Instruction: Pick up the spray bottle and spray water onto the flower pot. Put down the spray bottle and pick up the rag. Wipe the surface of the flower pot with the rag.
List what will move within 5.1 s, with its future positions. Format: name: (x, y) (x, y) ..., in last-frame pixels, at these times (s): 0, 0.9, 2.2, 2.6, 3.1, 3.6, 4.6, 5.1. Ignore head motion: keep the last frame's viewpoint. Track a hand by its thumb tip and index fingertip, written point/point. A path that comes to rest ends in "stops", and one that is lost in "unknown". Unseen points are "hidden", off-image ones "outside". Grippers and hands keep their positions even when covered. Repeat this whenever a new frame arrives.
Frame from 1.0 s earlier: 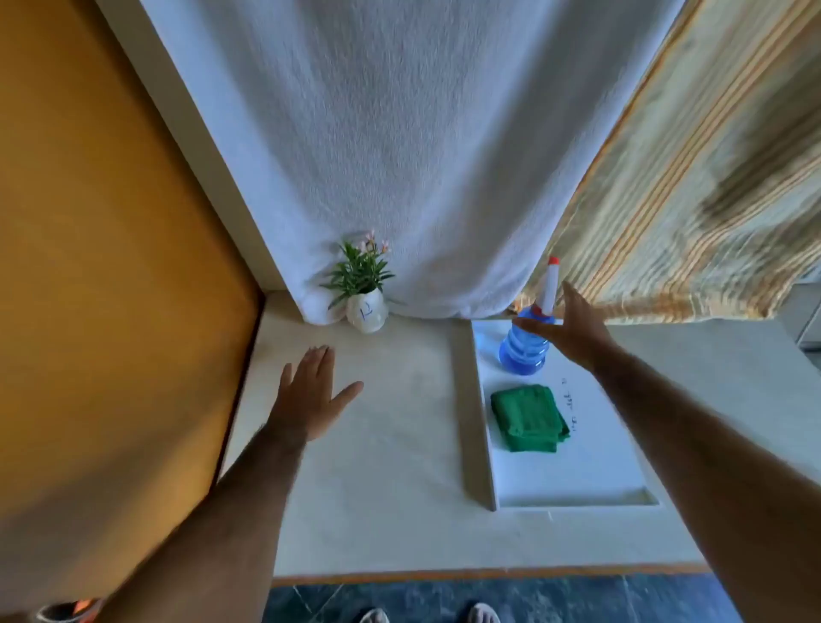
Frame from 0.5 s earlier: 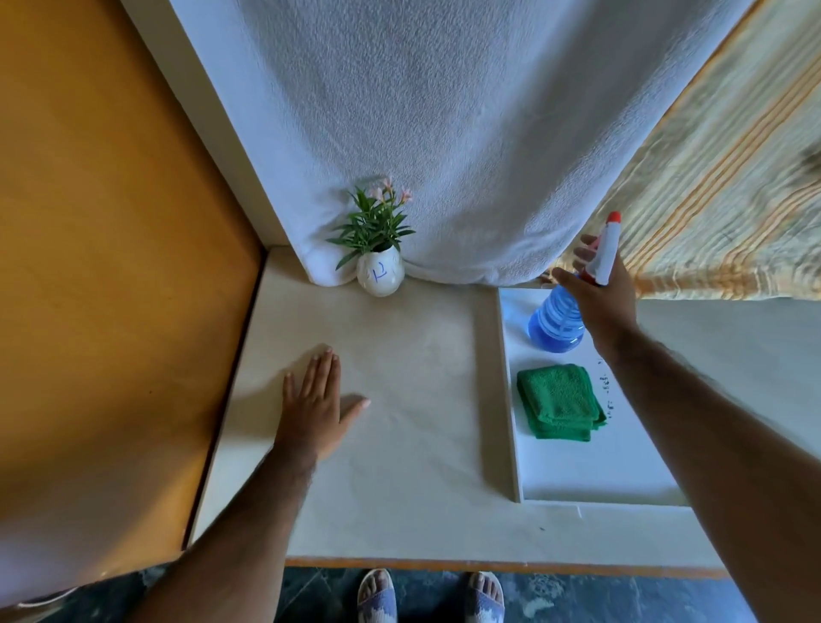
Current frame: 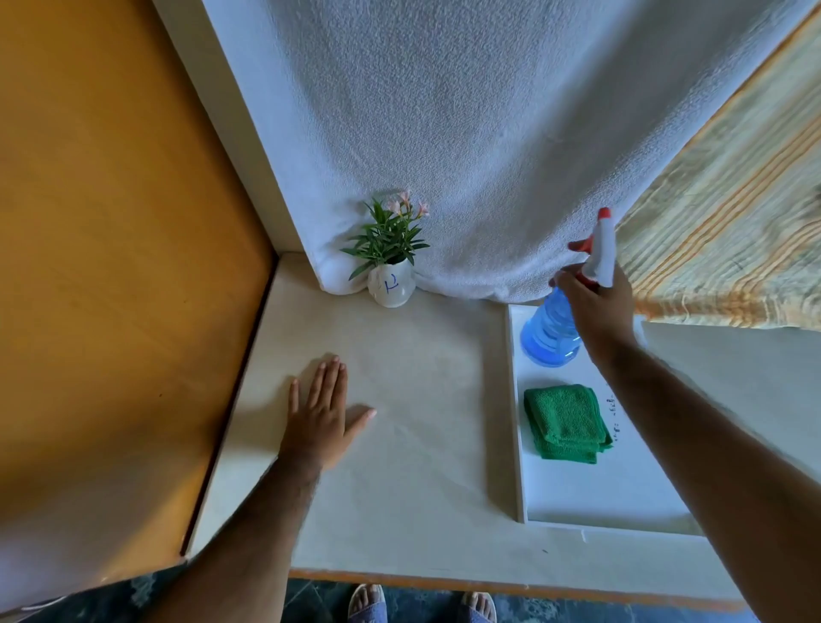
blue spray bottle: (563, 315) (438, 373) (474, 354) (568, 309) (571, 323) (580, 316) stops
green rag: (566, 421) (566, 421) (566, 421) (566, 421) (566, 421) (566, 421) (557, 395) (397, 307)
right hand: (561, 279)/(567, 255) (401, 322)/(410, 330) (463, 303)/(463, 284) (568, 262)/(593, 246) (564, 276)/(589, 260) (573, 353)/(627, 324) (579, 441)/(568, 398) (418, 330)/(403, 298)

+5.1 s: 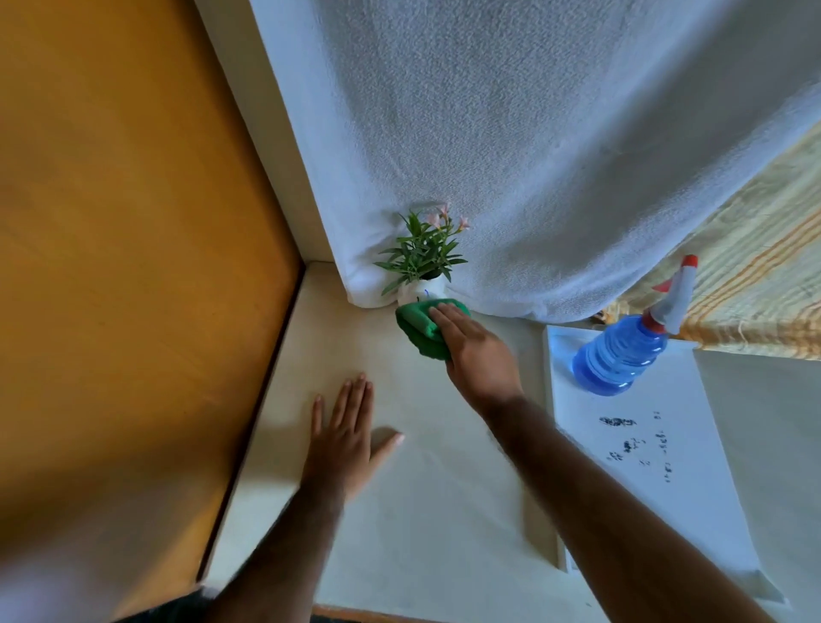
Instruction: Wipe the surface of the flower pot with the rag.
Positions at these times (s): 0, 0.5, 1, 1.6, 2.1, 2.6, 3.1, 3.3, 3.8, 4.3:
green rag: (431, 326) (419, 329) (418, 322) (407, 331) (412, 331) (427, 318) (429, 323) (419, 308) (417, 314) (439, 334)
right hand: (452, 351)/(438, 316) (439, 348)/(426, 326) (438, 338)/(426, 319) (424, 341)/(410, 328) (431, 343)/(415, 329) (455, 335)/(434, 315) (453, 342)/(433, 321) (447, 324)/(425, 300) (443, 328)/(424, 302) (466, 350)/(444, 324)

